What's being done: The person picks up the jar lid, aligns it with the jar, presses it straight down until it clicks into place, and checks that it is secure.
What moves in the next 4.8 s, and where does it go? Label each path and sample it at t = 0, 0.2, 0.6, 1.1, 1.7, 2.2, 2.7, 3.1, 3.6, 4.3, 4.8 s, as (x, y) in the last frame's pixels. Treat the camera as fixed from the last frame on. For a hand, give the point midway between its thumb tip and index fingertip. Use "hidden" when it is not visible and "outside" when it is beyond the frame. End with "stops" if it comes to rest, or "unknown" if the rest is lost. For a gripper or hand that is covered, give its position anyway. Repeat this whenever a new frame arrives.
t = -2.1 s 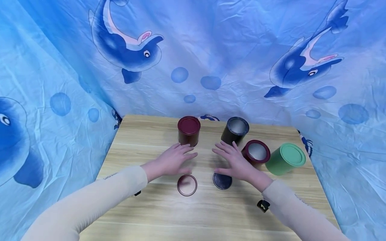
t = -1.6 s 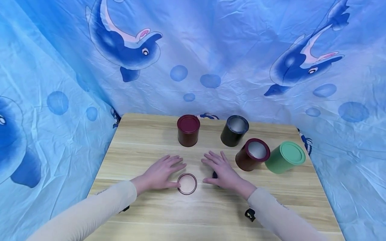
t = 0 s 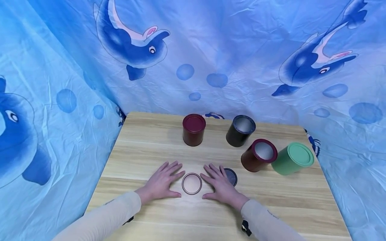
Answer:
dark red metal lid: (192, 183) (192, 183) (190, 184) (191, 184) (194, 179) (198, 171) (210, 162) (227, 155) (248, 152) (265, 149) (270, 144)
left hand: (179, 186) (179, 187) (181, 186) (182, 186) (185, 181) (188, 173) (200, 162) (217, 155) (239, 152) (257, 147) (262, 143)
right hand: (198, 188) (197, 188) (194, 189) (193, 187) (196, 182) (200, 174) (213, 165) (230, 158) (253, 156) (271, 152) (276, 149)

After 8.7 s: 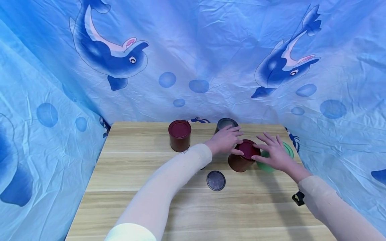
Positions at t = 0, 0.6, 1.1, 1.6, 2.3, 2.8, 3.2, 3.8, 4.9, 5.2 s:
left hand: (241, 149) (241, 149) (241, 149) (242, 150) (241, 151) (241, 149) (226, 151) (206, 166) (206, 177) unknown
right hand: (252, 153) (251, 153) (251, 153) (250, 153) (250, 154) (250, 152) (241, 154) (227, 167) (216, 187) (217, 188)

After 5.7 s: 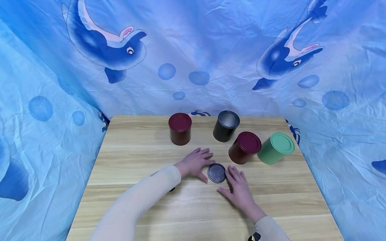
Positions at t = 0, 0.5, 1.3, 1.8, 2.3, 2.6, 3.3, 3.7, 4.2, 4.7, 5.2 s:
black metal lid: (217, 173) (216, 173) (211, 176) (208, 178) (207, 177) (207, 178) (208, 179) (207, 177) (206, 178) (206, 175) (208, 163)
left hand: (209, 173) (209, 174) (204, 177) (201, 180) (199, 179) (199, 179) (200, 180) (200, 179) (199, 180) (198, 177) (199, 165)
right hand: (219, 182) (220, 182) (215, 182) (211, 183) (211, 181) (211, 181) (210, 181) (210, 180) (208, 181) (208, 178) (212, 167)

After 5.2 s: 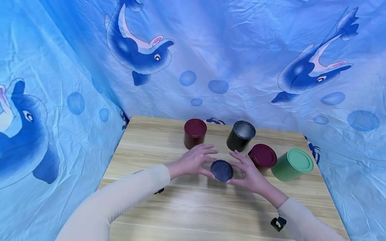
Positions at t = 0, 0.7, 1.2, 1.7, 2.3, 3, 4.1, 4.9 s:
black metal lid: (221, 171) (236, 149) (243, 141) (243, 135) (245, 132) stops
left hand: (212, 171) (227, 149) (235, 139) (236, 133) (237, 130) (237, 127) (237, 128) (236, 130)
right hand: (225, 175) (240, 152) (247, 143) (248, 137) (249, 134) (249, 131) unknown

